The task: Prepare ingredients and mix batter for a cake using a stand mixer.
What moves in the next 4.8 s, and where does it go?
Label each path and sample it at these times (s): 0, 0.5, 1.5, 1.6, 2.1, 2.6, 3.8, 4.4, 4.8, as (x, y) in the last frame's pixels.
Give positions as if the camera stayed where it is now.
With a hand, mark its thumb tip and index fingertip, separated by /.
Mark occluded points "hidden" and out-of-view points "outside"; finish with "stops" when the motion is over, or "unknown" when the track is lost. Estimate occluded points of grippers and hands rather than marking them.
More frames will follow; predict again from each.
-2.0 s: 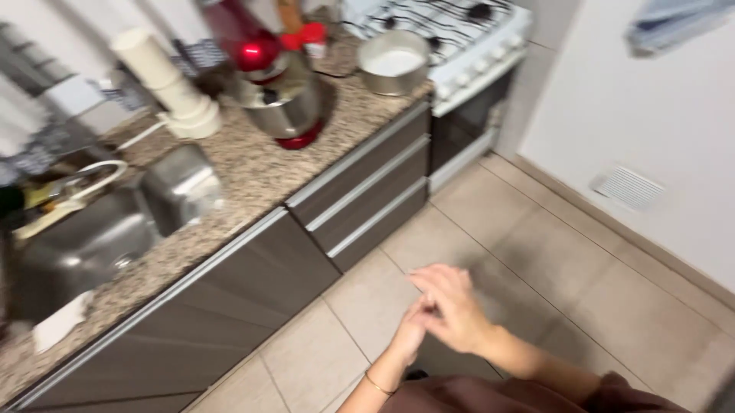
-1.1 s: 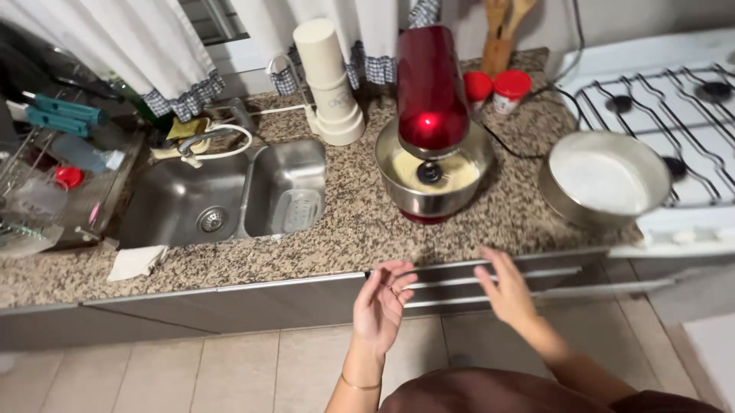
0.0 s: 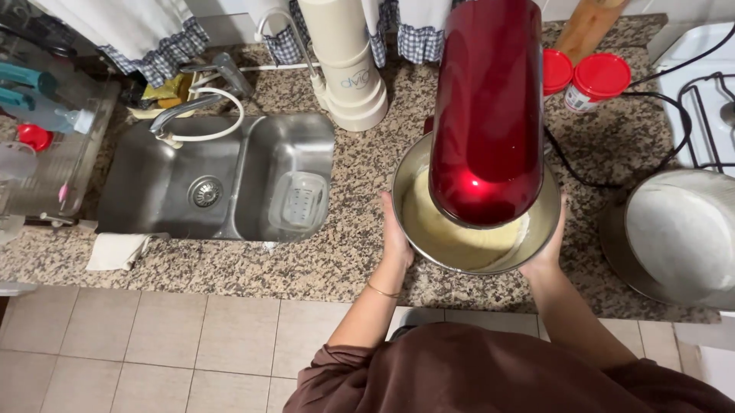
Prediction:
red stand mixer with steel bowl: (482, 155) (488, 160) (485, 146) (485, 146) (481, 155) (483, 148) (496, 150) (469, 149) (469, 155)
left hand: (381, 193)/(410, 181) (388, 200)/(414, 190) (392, 191)/(421, 180) (389, 191)/(419, 182) (399, 187)/(427, 187) (397, 187)/(423, 181) (423, 219)/(414, 163) (415, 227)/(405, 178) (407, 210)/(411, 190)
right hand: (564, 195)/(528, 175) (557, 176)/(540, 97) (458, 204)/(461, 140) (460, 223)/(459, 144) (461, 220)/(456, 157) (477, 218)/(470, 158) (555, 188)/(539, 145) (550, 181)/(543, 125) (556, 172)/(558, 128)

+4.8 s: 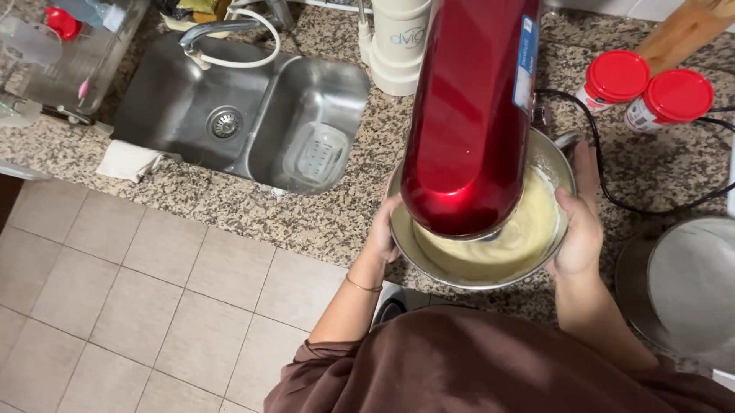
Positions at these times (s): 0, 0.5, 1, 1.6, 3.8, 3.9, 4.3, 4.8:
red stand mixer with steel bowl: (473, 161) (474, 160) (476, 160) (476, 158) (504, 132) (510, 121) (495, 127) (538, 137)
left hand: (402, 197)/(411, 176) (399, 184)/(414, 166) (400, 181)/(417, 162) (402, 178)/(420, 162) (439, 135)/(449, 118) (436, 137)/(443, 121) (414, 162)/(425, 145) (441, 180)/(447, 123)

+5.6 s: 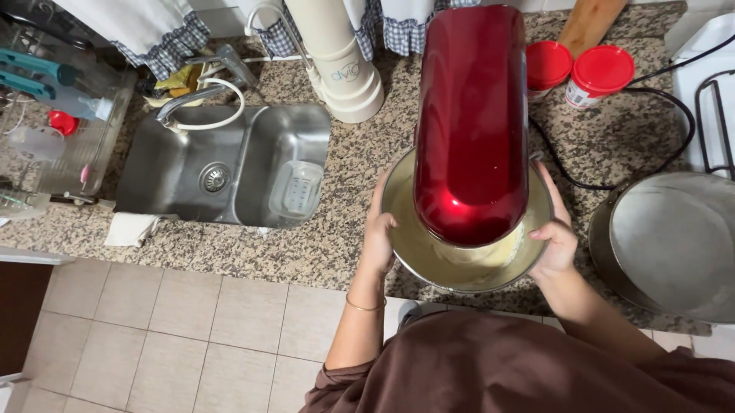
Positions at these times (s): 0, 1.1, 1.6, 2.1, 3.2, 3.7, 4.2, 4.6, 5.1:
red stand mixer with steel bowl: (471, 166) (516, 167) (513, 169) (516, 168) (444, 152) (455, 152) (461, 136) (453, 113) (407, 67)
left hand: (393, 222)/(389, 171) (425, 215)/(419, 157) (422, 216)/(416, 159) (424, 215)/(419, 156) (365, 201)/(369, 148) (375, 200)/(376, 152) (378, 186)/(373, 143) (384, 184)/(364, 155) (281, 234)/(289, 235)
right hand: (537, 235)/(534, 159) (559, 216)/(536, 185) (554, 221)/(530, 195) (556, 218)/(536, 188) (494, 214)/(502, 150) (507, 208)/(514, 149) (510, 185)/(512, 131) (504, 179)/(524, 153) (402, 192)/(414, 178)

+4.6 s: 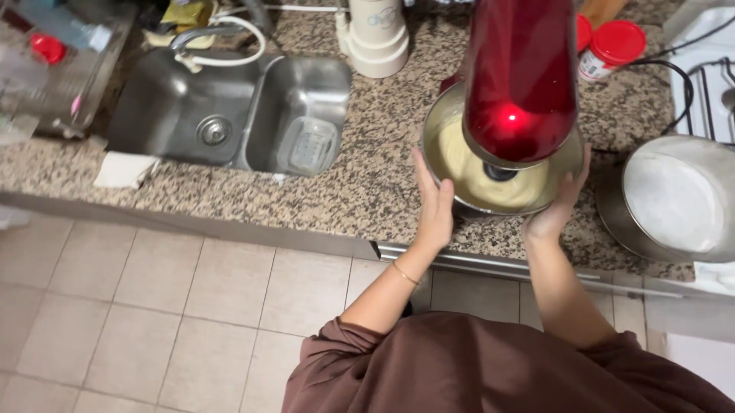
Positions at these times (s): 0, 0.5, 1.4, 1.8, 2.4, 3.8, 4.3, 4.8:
red stand mixer with steel bowl: (514, 103) (465, 53) stops
small pink silicone spatula head: (76, 104) (76, 104) (76, 104) (76, 104) (76, 104) (117, 260) (69, 248) (138, 193)
left hand: (447, 178)/(417, 147) (315, 232)/(324, 233) (211, 295)/(206, 270) (169, 263)/(164, 233) (166, 253)/(164, 253) (154, 271)/(140, 231) (82, 245)/(89, 228) (43, 221)/outside
right hand: (569, 173)/(585, 146) (451, 187)/(463, 172) (189, 258)/(183, 267) (159, 260)/(151, 271) (211, 174)/(210, 163) (183, 244)/(178, 234) (90, 225)/(76, 191) (162, 179)/(155, 174)

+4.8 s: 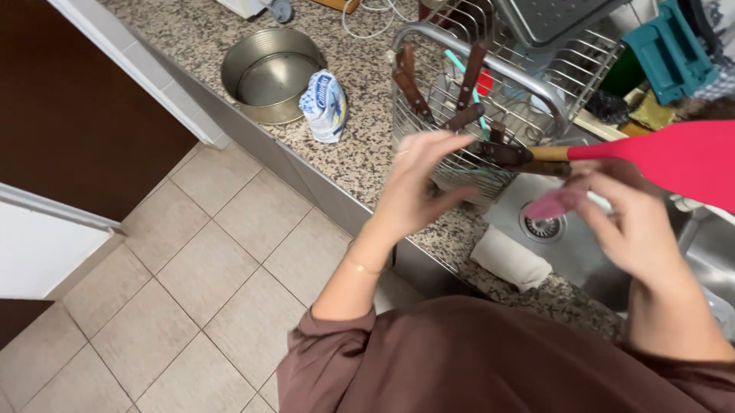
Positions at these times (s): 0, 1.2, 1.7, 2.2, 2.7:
small pink silicone spatula head: (548, 206) hidden outside outside outside
clear plastic spatula handle: hidden (563, 186) (688, 198) outside outside
large red spatula with wooden handle: (672, 158) (574, 115) (618, 117) stops
left hand: (474, 194)/(467, 136) (529, 151)/(544, 118) (601, 260)/(585, 123) (709, 362)/outside outside
right hand: (574, 204)/(564, 195) (587, 207)/(555, 183) outside outside outside

